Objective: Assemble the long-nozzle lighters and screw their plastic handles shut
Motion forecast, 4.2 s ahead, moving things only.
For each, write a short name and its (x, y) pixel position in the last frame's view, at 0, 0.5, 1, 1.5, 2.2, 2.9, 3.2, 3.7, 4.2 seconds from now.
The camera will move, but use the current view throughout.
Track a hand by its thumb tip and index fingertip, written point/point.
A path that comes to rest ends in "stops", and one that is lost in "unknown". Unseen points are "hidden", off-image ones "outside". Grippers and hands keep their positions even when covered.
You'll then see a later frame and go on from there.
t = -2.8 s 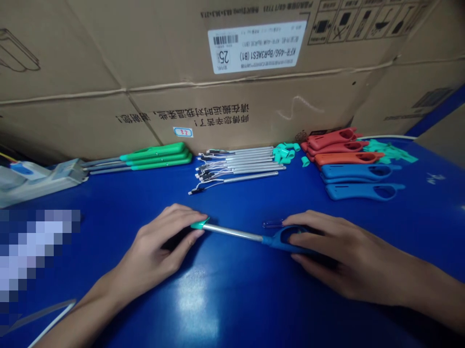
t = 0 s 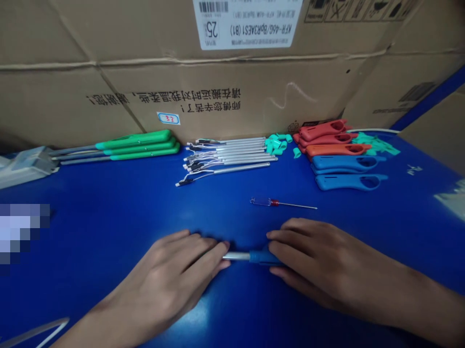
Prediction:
blue long-nozzle lighter: (267, 257) (272, 261) (275, 267) (276, 270) (275, 264) (268, 273) (262, 277) (260, 278) (257, 273)
teal plastic nozzle collar: hidden hidden (214, 264) (213, 267) (216, 261) (233, 271) (241, 276) (245, 277) (243, 272)
left hand: (223, 261)/(229, 251) (228, 266)/(235, 260) (226, 272)/(237, 264) (230, 273)/(239, 268) (227, 277)/(231, 238) (235, 277)/(238, 270) (241, 282)/(241, 273) (243, 289)/(242, 272) (242, 281)/(241, 274)
right hand: (278, 268)/(269, 257) (274, 270)/(266, 256) (275, 275)/(276, 274) (275, 278)/(274, 274) (278, 270)/(273, 267) (276, 276)/(270, 275) (273, 279)/(267, 282) (269, 282)/(261, 279) (259, 280)/(253, 266)

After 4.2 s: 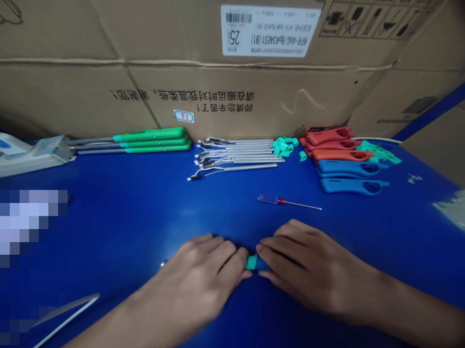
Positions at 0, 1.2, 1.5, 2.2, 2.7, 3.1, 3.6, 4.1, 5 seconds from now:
blue long-nozzle lighter: (264, 263) (248, 242) (246, 249) (245, 256) (243, 260) (243, 257) (244, 254) (246, 257) (243, 250)
teal plastic nozzle collar: (251, 262) (232, 243) (232, 247) (233, 254) hidden hidden hidden hidden hidden
left hand: (251, 270)/(249, 264) (227, 246)/(231, 239) (229, 248)/(233, 248) (227, 252)/(239, 255) (247, 265)/(249, 246) (241, 260)/(245, 253) (242, 261)/(249, 248) (246, 261)/(248, 255) (230, 252)/(244, 254)
right hand: (267, 269)/(260, 257) (291, 252)/(282, 238) (291, 259)/(282, 245) (290, 271)/(281, 255) (282, 265)/(273, 251) (280, 263)/(272, 249) (279, 263)/(272, 249) (277, 265)/(269, 251) (278, 264)/(270, 242)

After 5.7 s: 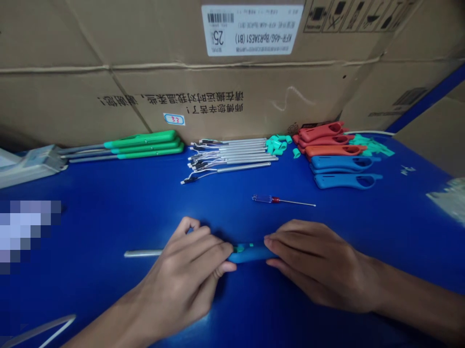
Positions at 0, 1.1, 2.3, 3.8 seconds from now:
left hand: (230, 259)/(236, 260) (235, 261)/(243, 266) (235, 263)/(241, 259) (231, 256)/(234, 269)
right hand: (273, 262)/(265, 254) (264, 271)/(259, 264) (266, 268)/(260, 262) (282, 275)/(253, 270)

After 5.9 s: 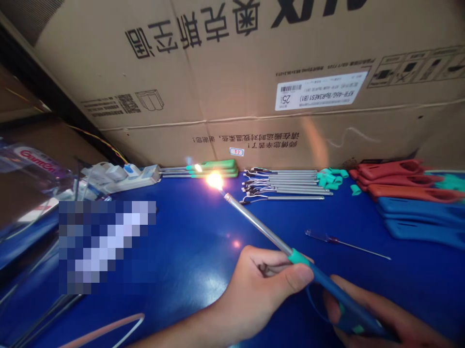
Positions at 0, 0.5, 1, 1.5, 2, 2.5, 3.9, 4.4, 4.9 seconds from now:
blue long-nozzle lighter: (318, 276) (318, 274) (307, 262) (313, 271) (319, 276) (287, 243) (201, 182) stops
teal plastic nozzle collar: (299, 259) (297, 255) (287, 246) (292, 255) (297, 253) (273, 228) (191, 182) stops
left hand: (317, 272)/(319, 275) (316, 268)/(318, 271) (303, 254)/(311, 259) (315, 267)/(320, 280) (317, 271)/(321, 272) (280, 235)/(288, 236) unknown

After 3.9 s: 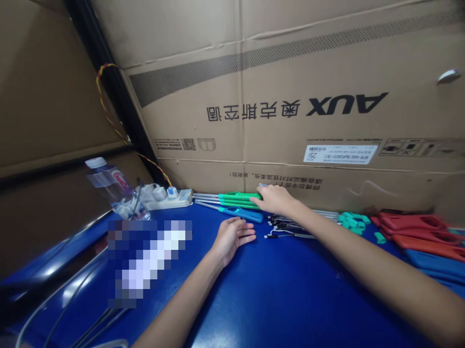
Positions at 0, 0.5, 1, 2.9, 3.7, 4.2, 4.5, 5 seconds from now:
green long-nozzle lighter: (232, 196) (233, 195) (235, 196) (311, 311) (311, 313) (304, 308) (281, 304) (283, 302)
tiny metal screw: hidden hidden hidden hidden hidden (400, 313) (370, 322) (360, 332)
right hand: (256, 200)/(258, 193) (254, 202)/(255, 195) (256, 200)/(255, 193) outside outside (406, 313)/(407, 324) (371, 319)/(377, 333) (370, 336)/(367, 345)

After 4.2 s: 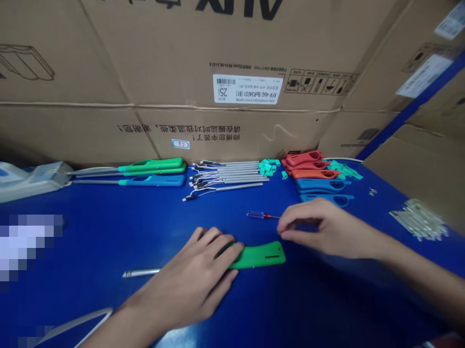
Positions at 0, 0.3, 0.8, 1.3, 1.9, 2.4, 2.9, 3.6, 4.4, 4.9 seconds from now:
green long-nozzle lighter: (209, 261) (186, 269) (186, 267) (187, 267) (191, 267) (192, 263) (184, 263) (183, 261) (201, 256) (202, 254)
small screwdriver with clear purple and red handle: (267, 217) (267, 217) (267, 217) (267, 217) (267, 217) (267, 217) (267, 217) (268, 216) (287, 218) (290, 222)
tiny metal screw: (279, 233) (260, 248) (253, 259) hidden hidden hidden hidden (248, 250) hidden hidden
left hand: (233, 268)/(246, 252) (225, 283)/(229, 258) (242, 276)/(241, 259) (242, 275)/(241, 258) (241, 281)/(236, 260) (244, 277)/(232, 255) (237, 273)/(237, 245) (242, 272)/(248, 242) (264, 257)/(266, 241) (264, 258)/(267, 241)
right hand: (280, 233)/(281, 239) (259, 247)/(263, 255) (259, 258)/(255, 267) (267, 266)/(252, 269) (270, 268)/(247, 268) (269, 266)/(246, 264) (266, 263)/(246, 261) (281, 220)/(276, 220) (280, 230)/(279, 230) (282, 234)/(280, 233)

